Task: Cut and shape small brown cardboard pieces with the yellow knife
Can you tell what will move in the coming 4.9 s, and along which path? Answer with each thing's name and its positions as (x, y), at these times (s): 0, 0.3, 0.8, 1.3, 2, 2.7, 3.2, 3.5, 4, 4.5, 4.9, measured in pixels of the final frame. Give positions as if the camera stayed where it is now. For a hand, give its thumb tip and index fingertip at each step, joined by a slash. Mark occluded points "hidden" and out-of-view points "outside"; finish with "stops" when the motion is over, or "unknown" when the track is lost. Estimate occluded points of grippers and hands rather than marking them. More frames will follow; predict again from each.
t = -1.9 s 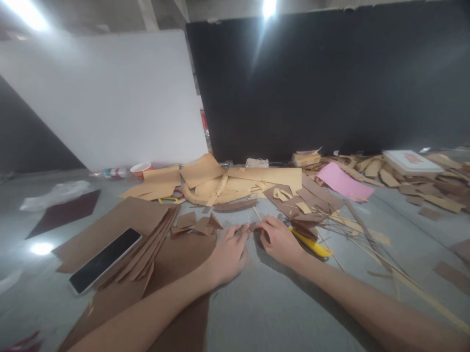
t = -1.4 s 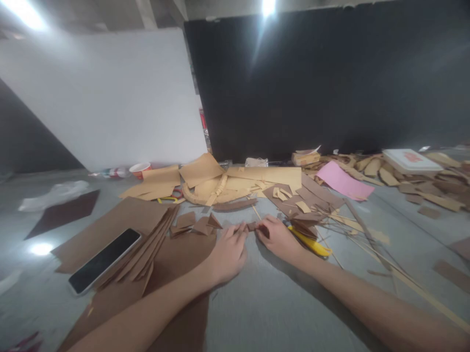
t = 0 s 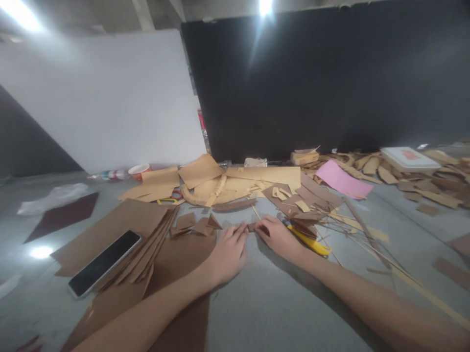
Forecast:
small brown cardboard piece: (251, 228) (252, 227) (253, 229) (253, 230) (253, 231) (250, 231) (252, 231) (251, 231) (251, 237) stops
left hand: (243, 245)/(252, 231) (244, 246)/(254, 233) (244, 246)/(257, 235) (244, 246)/(256, 240) (243, 246)/(256, 241) (241, 245)/(253, 241) (240, 244)/(252, 242) (240, 244)/(252, 240) (249, 243)/(254, 240) (248, 242)/(248, 247) (246, 242)/(245, 248)
right hand: (258, 229)/(257, 233) (257, 230)/(258, 233) (256, 231)/(256, 232) (256, 231)/(257, 234) (259, 235)/(257, 235) (256, 233)/(253, 237) (258, 232)/(254, 239) (258, 232)/(254, 238) (257, 232)/(253, 237) (255, 237)/(251, 240) (253, 239)/(253, 241)

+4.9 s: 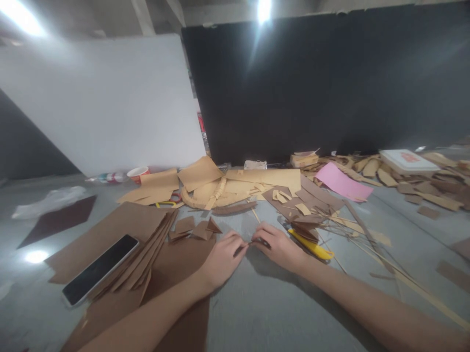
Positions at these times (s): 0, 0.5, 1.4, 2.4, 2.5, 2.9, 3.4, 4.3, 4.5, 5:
left hand: (247, 246)/(246, 253) (246, 247)/(244, 253) (247, 246)/(244, 254) (241, 247)/(247, 249) (243, 247)/(251, 245) (242, 244)/(251, 237) (241, 243)/(253, 237) (241, 246)/(254, 238) (241, 247)/(254, 239) (242, 247)/(256, 242)

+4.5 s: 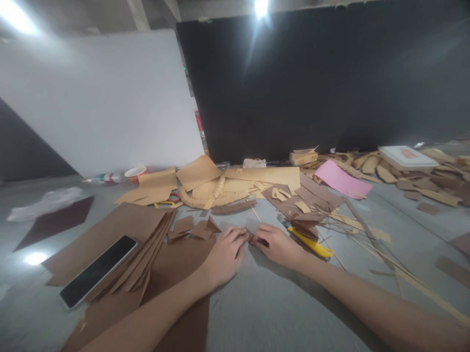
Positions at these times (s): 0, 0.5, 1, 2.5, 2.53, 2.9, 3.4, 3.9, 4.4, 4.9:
left hand: (240, 246)/(253, 238) (241, 246)/(255, 241) (243, 250)/(257, 239) (248, 244)/(247, 245) (248, 245)/(247, 245) (247, 244)/(246, 250) (247, 243)/(252, 243) (241, 245)/(253, 234) stops
right hand: (254, 241)/(254, 245) (255, 233)/(258, 239) (256, 233)/(260, 237) (254, 241)/(254, 242) (254, 242)/(254, 242) (253, 242)/(253, 243) (256, 240)/(256, 246) (258, 235)/(254, 239) (260, 239)/(254, 242) (260, 239)/(250, 238)

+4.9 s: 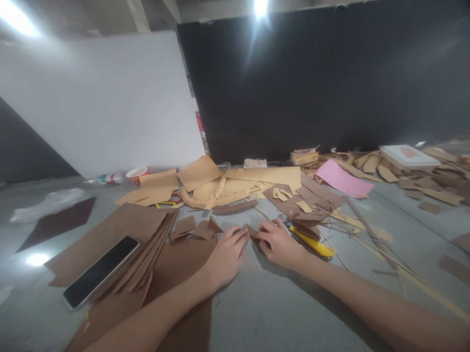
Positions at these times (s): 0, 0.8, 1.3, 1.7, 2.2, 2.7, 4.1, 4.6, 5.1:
left hand: (244, 245)/(254, 235) (248, 249)/(255, 238) (244, 245)/(254, 237) (243, 243)/(253, 240) (248, 242)/(252, 245) (248, 242)/(252, 241) (242, 242)/(252, 243) (244, 244)/(255, 245) (245, 244)/(255, 246)

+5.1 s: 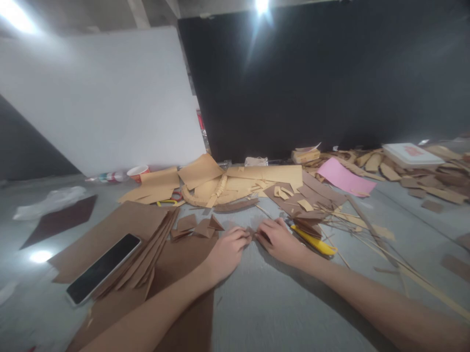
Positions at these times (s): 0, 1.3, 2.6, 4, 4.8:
right hand: (258, 234)/(260, 239) (260, 233)/(263, 238) (263, 232)/(274, 249) stops

